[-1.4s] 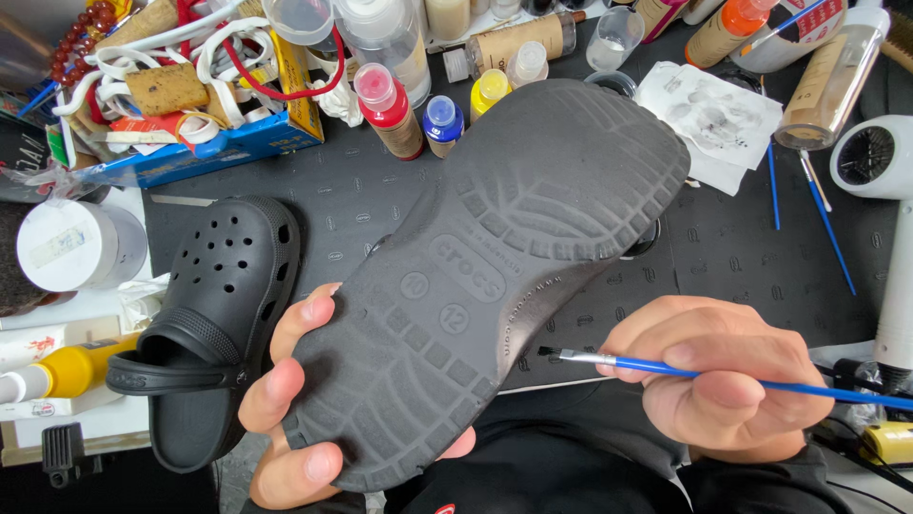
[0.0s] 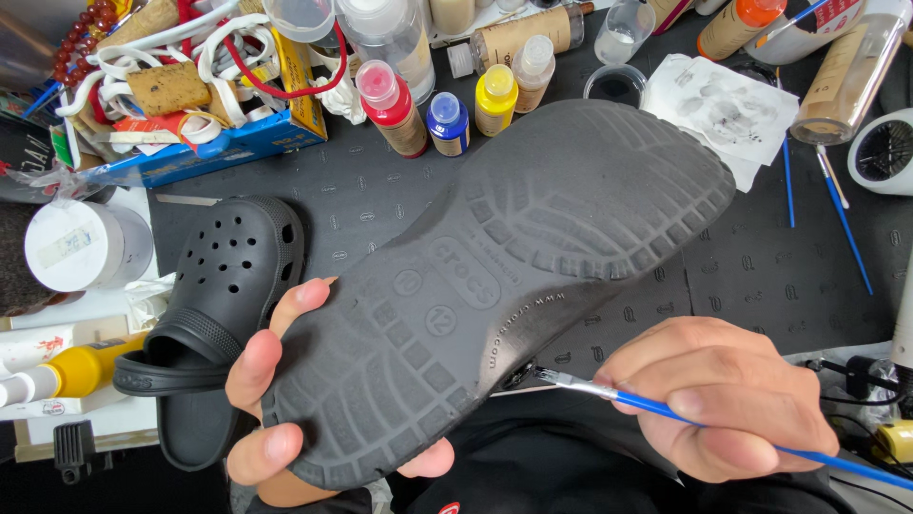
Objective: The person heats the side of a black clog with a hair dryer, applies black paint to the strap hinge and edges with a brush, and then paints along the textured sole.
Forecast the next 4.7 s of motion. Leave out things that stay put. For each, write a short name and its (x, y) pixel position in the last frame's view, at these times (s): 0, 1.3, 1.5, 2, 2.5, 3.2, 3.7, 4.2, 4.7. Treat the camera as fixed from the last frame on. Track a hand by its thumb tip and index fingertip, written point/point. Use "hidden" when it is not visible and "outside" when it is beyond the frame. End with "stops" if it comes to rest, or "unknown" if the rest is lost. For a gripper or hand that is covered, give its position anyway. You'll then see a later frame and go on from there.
black clog: (492, 286) (464, 284) (450, 290) (432, 299) (407, 391) (546, 298) (557, 301) (572, 310) (567, 312)
blue flat-tip paintbrush: (699, 418) (591, 438) (593, 433) (572, 444) (758, 482) (830, 304) (798, 309) (806, 324) (805, 316)
left hand: (451, 446)/(312, 404) (482, 427)/(307, 448) (487, 412)/(323, 452) (490, 414)/(310, 484) (518, 458)/(312, 504) (639, 373)/(573, 208) (645, 385)/(594, 227) (658, 400)/(610, 244) (653, 397)/(604, 245)
right hand: (775, 455)/(689, 393) (585, 423)/(627, 440) (584, 418)/(622, 437) (554, 432)/(586, 441) outside/(802, 460) (840, 317)/(751, 301) (836, 329)/(784, 290) (830, 337)/(786, 314) (852, 317)/(789, 309)

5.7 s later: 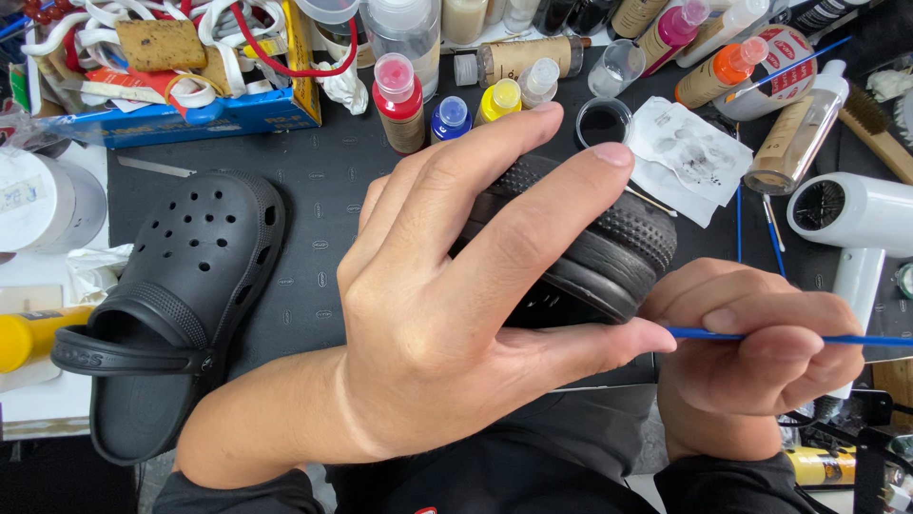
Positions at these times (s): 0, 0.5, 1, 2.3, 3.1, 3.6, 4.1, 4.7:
black clog: (564, 257) (569, 260) (549, 237) (506, 196) (530, 188) (536, 206) (543, 207) (547, 229)
blue flat-tip paintbrush: (770, 338) (775, 354) (777, 323) (731, 290) (729, 334) (724, 374) (707, 412) (715, 409)
left hand: (659, 338)/(602, 163) (657, 345)/(610, 167) (640, 308)/(573, 125) (568, 234)/(485, 71) (582, 254)/(527, 77) (598, 259)/(538, 96) (607, 265)/(549, 100) (629, 270)/(569, 101)
right hand: (824, 340)/(753, 305) (830, 362)/(750, 320) (829, 342)/(770, 298) (806, 317)/(750, 261) (773, 390)/(751, 302) (754, 427)/(742, 334) (680, 426)/(708, 350) (712, 436)/(717, 357)

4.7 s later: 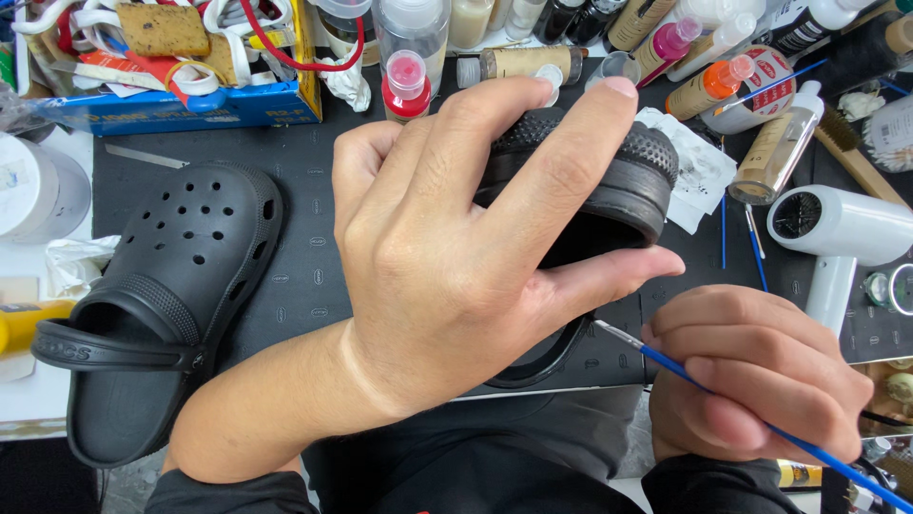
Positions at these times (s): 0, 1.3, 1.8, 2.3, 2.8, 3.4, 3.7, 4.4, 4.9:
black clog: (578, 226) (588, 253) (519, 323) (522, 328) (511, 281) (493, 271) (490, 267) (480, 245) (476, 239)
blue flat-tip paintbrush: (735, 404) (790, 326) (691, 388) (681, 389) (676, 381) (665, 387) (680, 387) (678, 393) (653, 405)
left hand: (654, 267)/(612, 99) (636, 322)/(618, 157) (557, 426)/(527, 301) (549, 462)/(543, 333) (537, 379)/(522, 252) (509, 335)/(409, 229) (513, 324)/(412, 218) (501, 293)/(389, 187) (496, 285)/(372, 182)
right hand: (736, 430)/(732, 354) (849, 341)/(768, 306) (717, 412)/(681, 369) (696, 393)/(638, 373) (699, 405)/(646, 362) (679, 403)/(635, 357) (702, 408)/(652, 356) (690, 416)/(652, 363) (659, 415)/(625, 364)

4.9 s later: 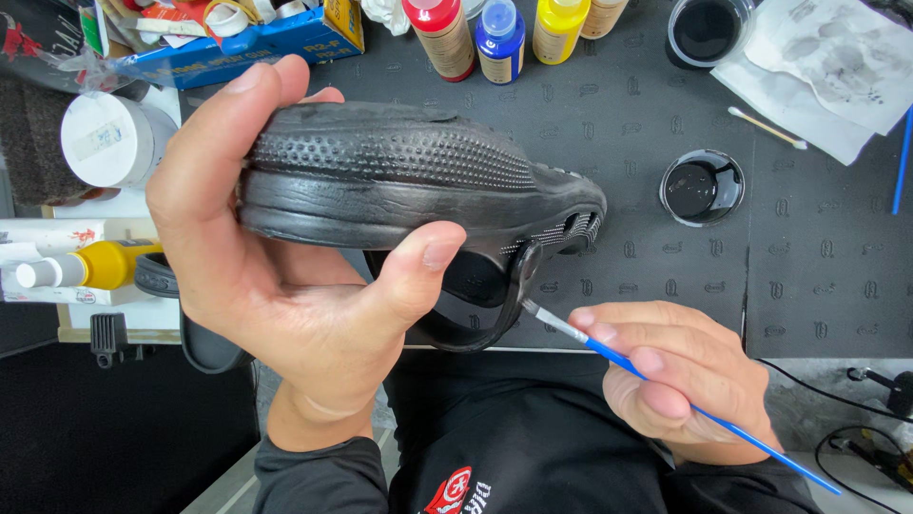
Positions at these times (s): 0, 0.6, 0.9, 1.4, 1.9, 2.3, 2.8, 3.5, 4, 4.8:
black clog: (425, 200) (430, 205) (428, 211) (430, 215) (430, 209) (433, 206) (440, 226) (457, 238) (452, 236) (459, 254)
blue flat-tip paintbrush: (679, 398) (670, 412) (670, 415) (634, 435) (664, 414) (672, 428) (738, 434) (714, 443) (686, 458) (687, 486)
left hand: (461, 251)/(282, 144) (470, 259)/(296, 155) (471, 260)/(299, 161) (474, 265)/(303, 163) (478, 262)/(305, 161) (479, 256)/(307, 155) (522, 267)/(332, 149) (607, 282)/(404, 152) (599, 281)/(409, 155) (594, 303)/(418, 174)
right hand: (681, 412)/(657, 344) (668, 415)/(660, 352) (665, 428)/(656, 361) (635, 429)/(641, 382) (656, 417)/(658, 366) (660, 421)/(653, 369) (752, 484)/(751, 399) (689, 474)/(735, 427) (661, 482)/(712, 430) outside/(717, 427)

